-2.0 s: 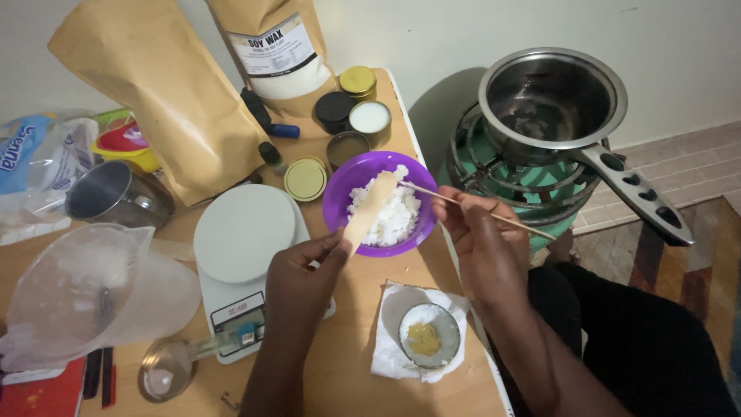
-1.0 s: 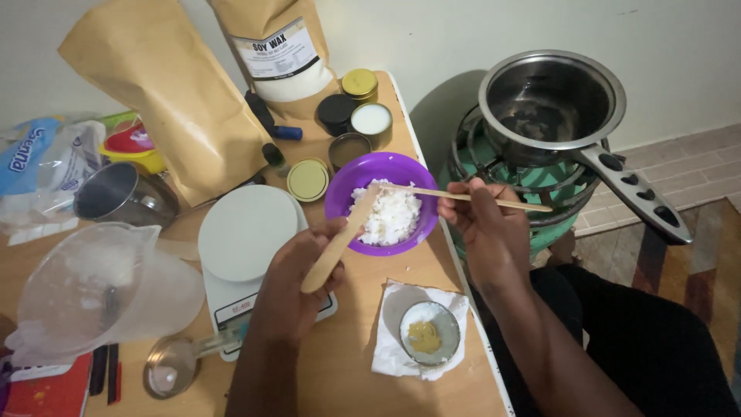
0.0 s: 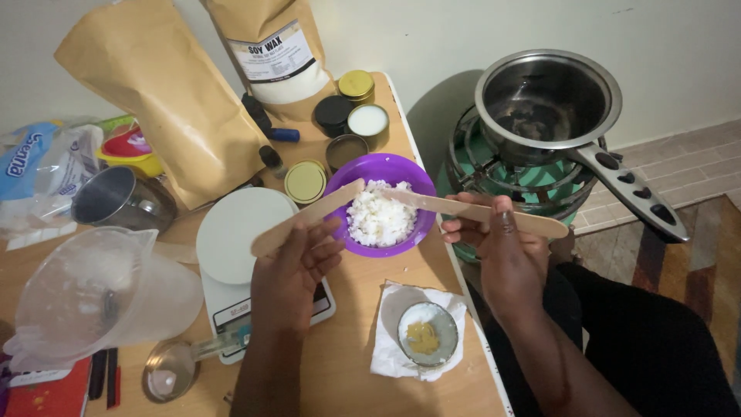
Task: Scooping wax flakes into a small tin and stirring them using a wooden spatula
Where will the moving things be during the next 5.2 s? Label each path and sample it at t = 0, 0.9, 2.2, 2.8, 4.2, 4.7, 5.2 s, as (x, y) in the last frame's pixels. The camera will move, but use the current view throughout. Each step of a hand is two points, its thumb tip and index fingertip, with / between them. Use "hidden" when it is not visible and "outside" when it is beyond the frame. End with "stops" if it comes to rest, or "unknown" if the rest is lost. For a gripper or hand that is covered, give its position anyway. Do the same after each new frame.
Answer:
wooden spatula: (308, 218) (328, 209) stops
wooden spatula: (472, 212) (494, 212) (478, 307) (503, 320) (471, 276) (503, 303) (501, 336)
small metal tin with wax: (427, 335) (427, 335) (426, 321) stops
left hand: (296, 226)/(316, 221) (313, 238)/(323, 238) (439, 367)/(427, 288) (430, 362)/(427, 297) stops
right hand: (505, 202)/(464, 198) (528, 205)/(487, 200) (578, 277)/(492, 285) (562, 296)/(492, 332) (463, 239)/(463, 285) (516, 257)/(520, 317) (532, 317)/(496, 368)

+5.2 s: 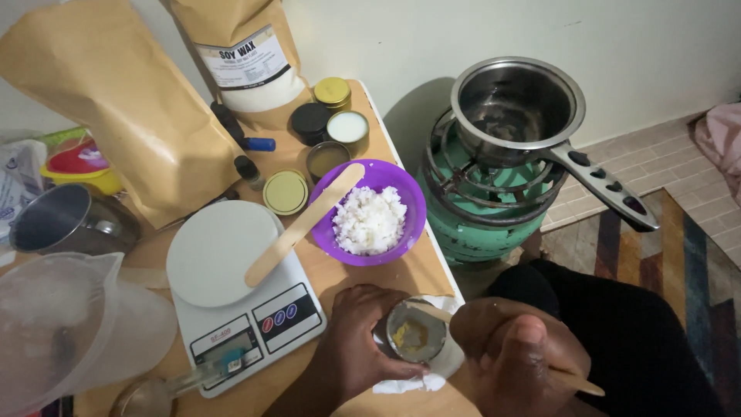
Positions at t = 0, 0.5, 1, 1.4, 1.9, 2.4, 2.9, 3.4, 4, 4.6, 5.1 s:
wooden spatula: (504, 347) (488, 327) (482, 303) (474, 285) (457, 292) (511, 329) (494, 330) (494, 318) (467, 308) (507, 352) (494, 344)
right hand: (536, 326)/(499, 381) (507, 292)/(482, 338) (504, 256)/(481, 303) (490, 230)/(472, 278) (462, 247)/(479, 298) (533, 304)/(520, 361) (514, 299)/(490, 353) (503, 287)/(488, 335) (462, 288)/(476, 323) (536, 323)/(469, 367) (503, 320)/(465, 362)

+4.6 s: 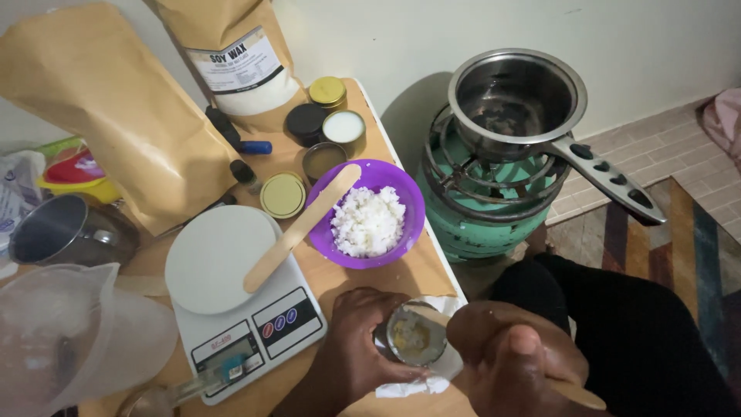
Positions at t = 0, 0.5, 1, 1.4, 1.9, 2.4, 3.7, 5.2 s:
wooden spatula: (504, 356) (491, 346) (472, 292) (504, 369) (485, 367) (493, 357) (498, 345) (483, 344)
right hand: (532, 327)/(466, 370) (499, 323)/(463, 364) (482, 239)/(477, 281) (521, 351)/(491, 403) (489, 371)/(470, 402) (485, 341)/(467, 362) (521, 308)/(469, 369) (475, 338)/(489, 379)

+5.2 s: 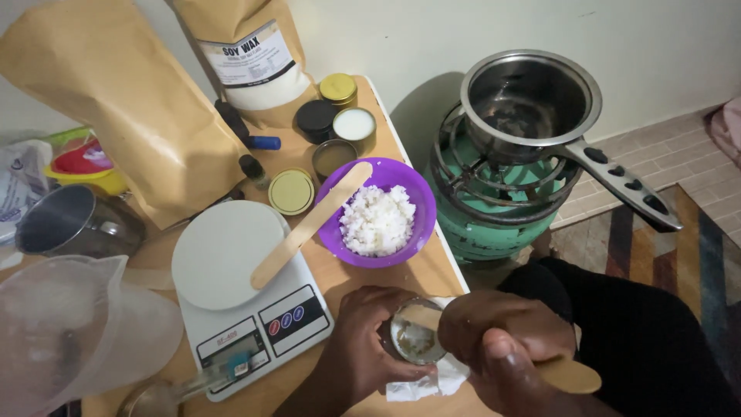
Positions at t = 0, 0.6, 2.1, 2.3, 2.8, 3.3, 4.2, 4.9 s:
wooden spatula: (498, 346) (484, 330) (507, 352) (499, 364) (486, 324) (512, 339) (508, 349) (517, 352)
right hand: (491, 341)/(502, 382) (463, 306)/(482, 355) (510, 326)/(495, 375) (501, 341)/(466, 373) (479, 286)/(470, 340) (515, 309)/(513, 355) (510, 321)/(494, 375) (518, 341)/(523, 383)

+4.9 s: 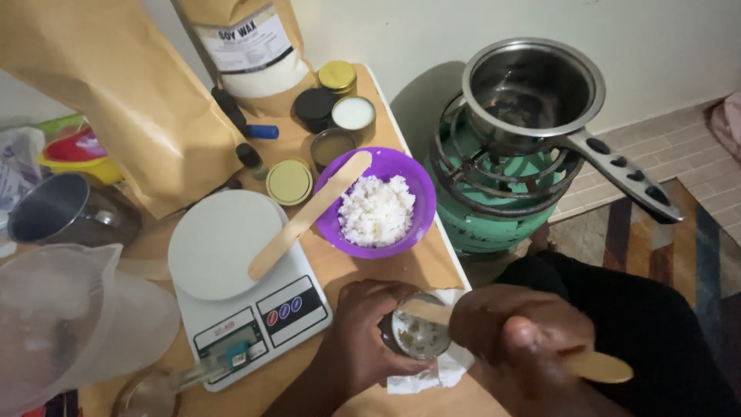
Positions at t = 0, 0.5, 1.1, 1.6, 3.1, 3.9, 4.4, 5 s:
wooden spatula: (514, 339) (495, 339) (478, 369) (521, 342) (515, 334) (486, 322) (438, 306) (519, 335)
left hand: (424, 371)/(417, 300) (425, 373)/(418, 300) (433, 373)/(429, 311) (429, 371)/(421, 299) (429, 369)/(418, 299) (428, 373)/(416, 299) (428, 370)/(412, 322) (429, 374)/(419, 302)
right hand: (515, 328)/(520, 370) (480, 324)/(490, 366) (420, 379)/(468, 395) (535, 312)/(483, 337) (520, 320)/(517, 363) (457, 315)/(485, 344) (384, 322)/(430, 330) (503, 332)/(536, 365)

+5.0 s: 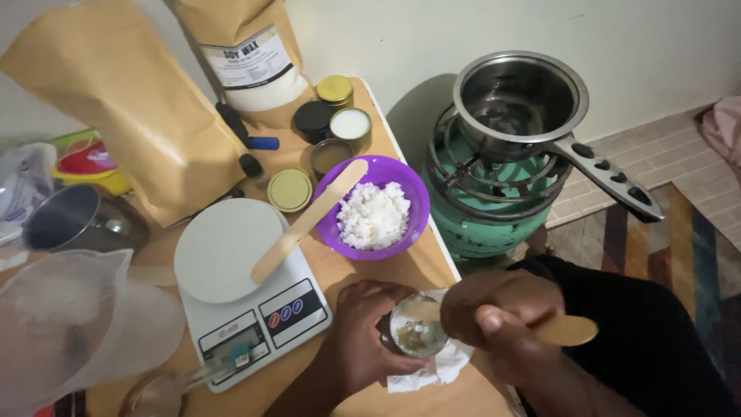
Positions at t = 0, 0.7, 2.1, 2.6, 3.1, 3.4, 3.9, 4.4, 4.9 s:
wooden spatula: (500, 322) (467, 268) (480, 305) (473, 292) (502, 333) (492, 335) (474, 306) (457, 275) (504, 328)
right hand: (485, 318)/(517, 350) (438, 252)/(452, 287) (437, 330)/(477, 336) (439, 280)/(453, 308) (483, 321)/(493, 357) (463, 323)/(486, 356) (421, 284)/(447, 317) (416, 268)/(426, 293) (488, 315)/(496, 346)

